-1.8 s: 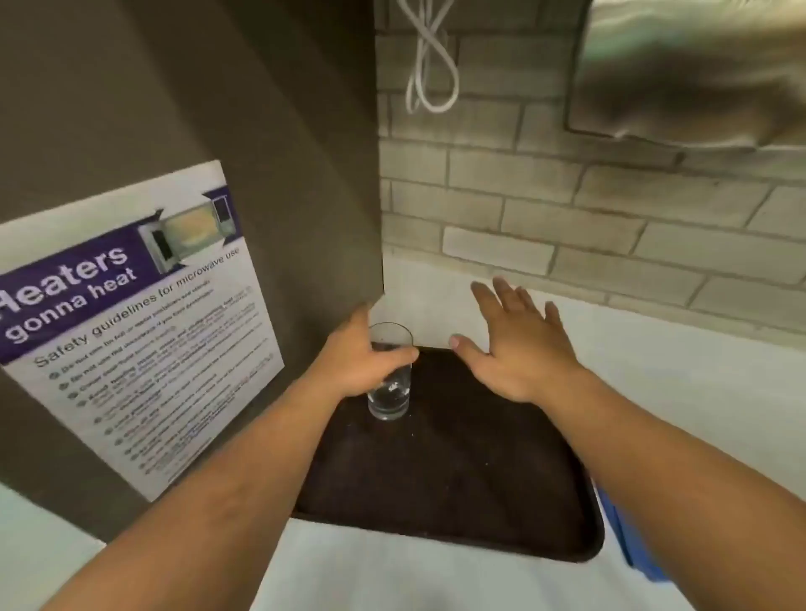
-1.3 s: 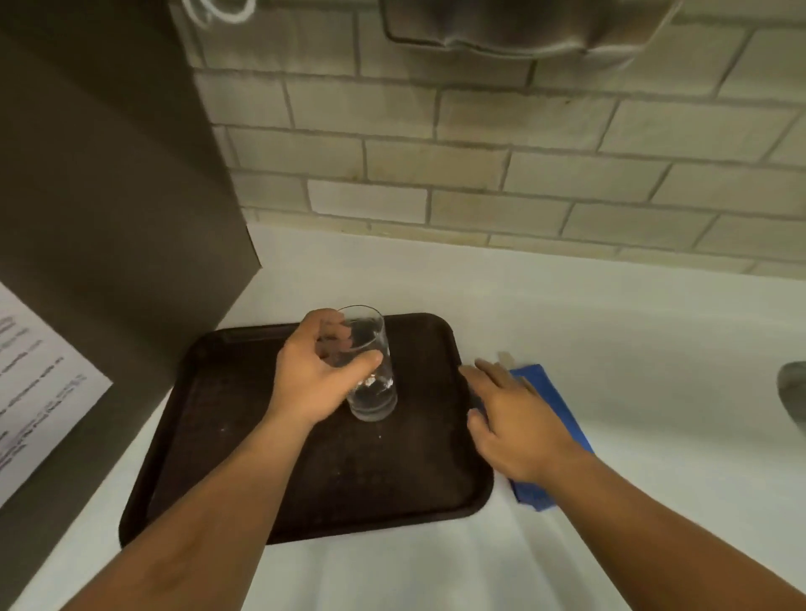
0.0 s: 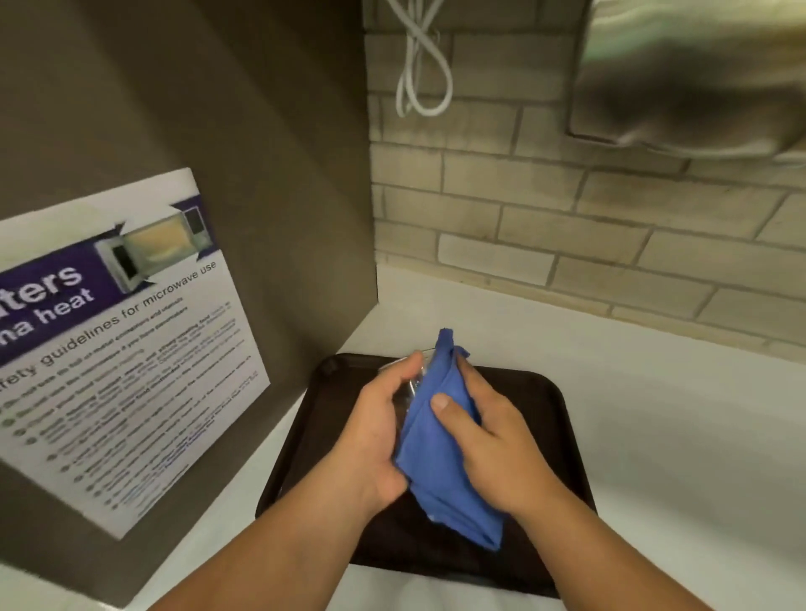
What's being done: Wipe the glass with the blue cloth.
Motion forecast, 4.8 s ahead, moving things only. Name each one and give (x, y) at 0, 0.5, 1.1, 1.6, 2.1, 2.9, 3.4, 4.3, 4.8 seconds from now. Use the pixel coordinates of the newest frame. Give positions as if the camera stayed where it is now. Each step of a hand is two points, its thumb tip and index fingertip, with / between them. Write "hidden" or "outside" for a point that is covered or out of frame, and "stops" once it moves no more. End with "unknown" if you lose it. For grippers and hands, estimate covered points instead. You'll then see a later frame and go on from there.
clear drinking glass: (411, 397) (394, 386) (407, 396) (409, 373) (419, 368) (431, 367) (428, 360) (429, 354) (420, 335)
blue cloth: (441, 447) (429, 457) (424, 403) (425, 396) (443, 372) (464, 372) (463, 373) (453, 369) (446, 375)
left hand: (434, 360)/(462, 376) (399, 337)/(435, 361) (411, 331)/(451, 348) (408, 300)/(450, 345) (407, 293)/(447, 333) (419, 302)/(451, 333) (422, 296)/(453, 335) (435, 303)/(473, 327) (424, 288)/(449, 322)
right hand: (437, 396)/(439, 352) (424, 398)/(409, 368) (423, 341)/(420, 328) (423, 341)/(430, 316) (441, 317)/(432, 297) (463, 315)/(451, 295) (466, 319)/(438, 337) (429, 339)/(438, 298) (425, 346)/(421, 325)

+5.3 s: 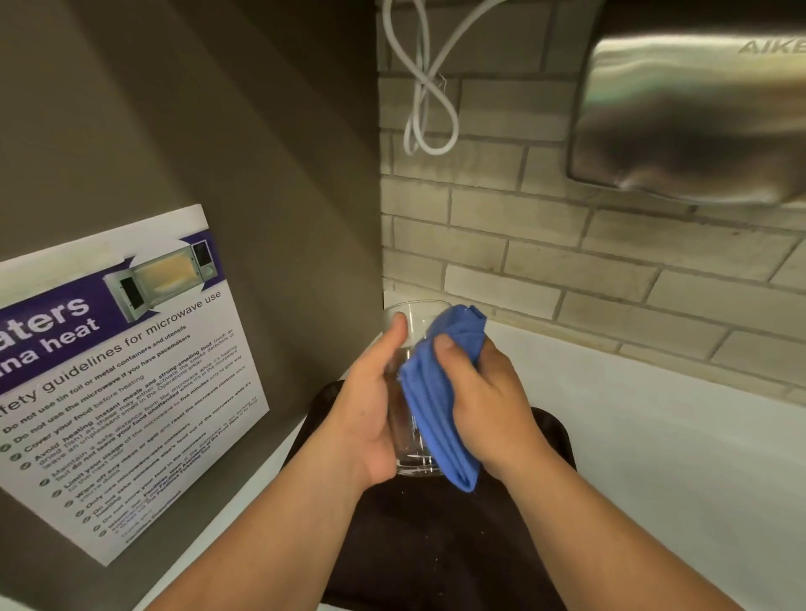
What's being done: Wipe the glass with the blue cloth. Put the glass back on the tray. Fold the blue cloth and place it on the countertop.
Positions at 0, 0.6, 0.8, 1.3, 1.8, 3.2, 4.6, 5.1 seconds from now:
clear drinking glass: (414, 388) (417, 381) (414, 380) (431, 382) (421, 364) (421, 362) (378, 462) (389, 472)
blue cloth: (438, 393) (431, 401) (432, 394) (449, 385) (446, 415) (443, 418) (500, 451) (521, 445)
left hand: (411, 313)/(456, 350) (398, 313)/(451, 353) (417, 317)/(456, 345) (405, 314)/(459, 347) (390, 305)/(451, 343) (383, 307)/(434, 348) (405, 502)/(381, 422) (518, 381)/(534, 382)
right hand: (438, 338)/(425, 349) (425, 346)/(424, 349) (433, 336)/(419, 344) (449, 320)/(437, 337) (445, 355)/(420, 376) (424, 391)/(415, 378) (550, 332)/(470, 409) (551, 335)/(474, 395)

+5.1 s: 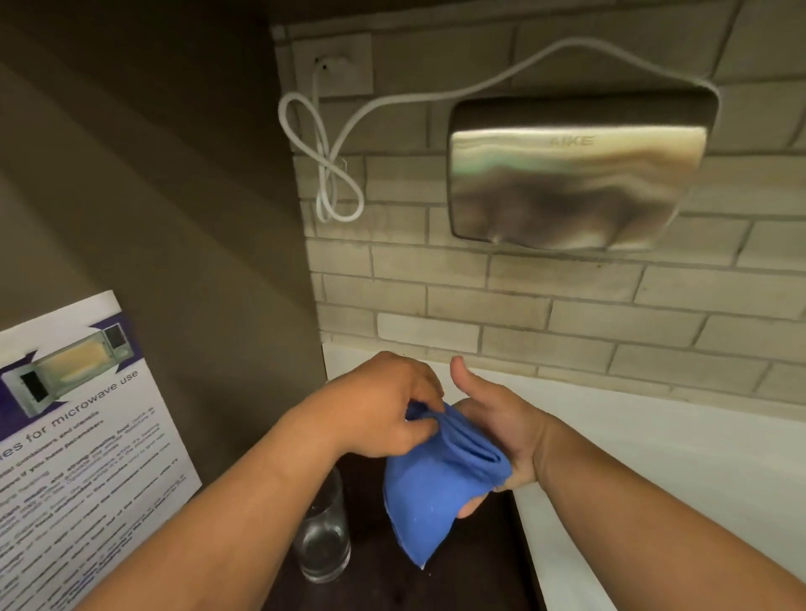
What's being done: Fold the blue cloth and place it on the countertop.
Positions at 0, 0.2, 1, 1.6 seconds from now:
blue cloth: (438, 479) (473, 436) (619, 573) (576, 516)
left hand: (432, 418)/(447, 417) (469, 388)/(468, 398) outside (582, 590)/(560, 516)
right hand: (441, 375)/(395, 438) (477, 488)/(471, 435) outside (571, 584)/(567, 508)

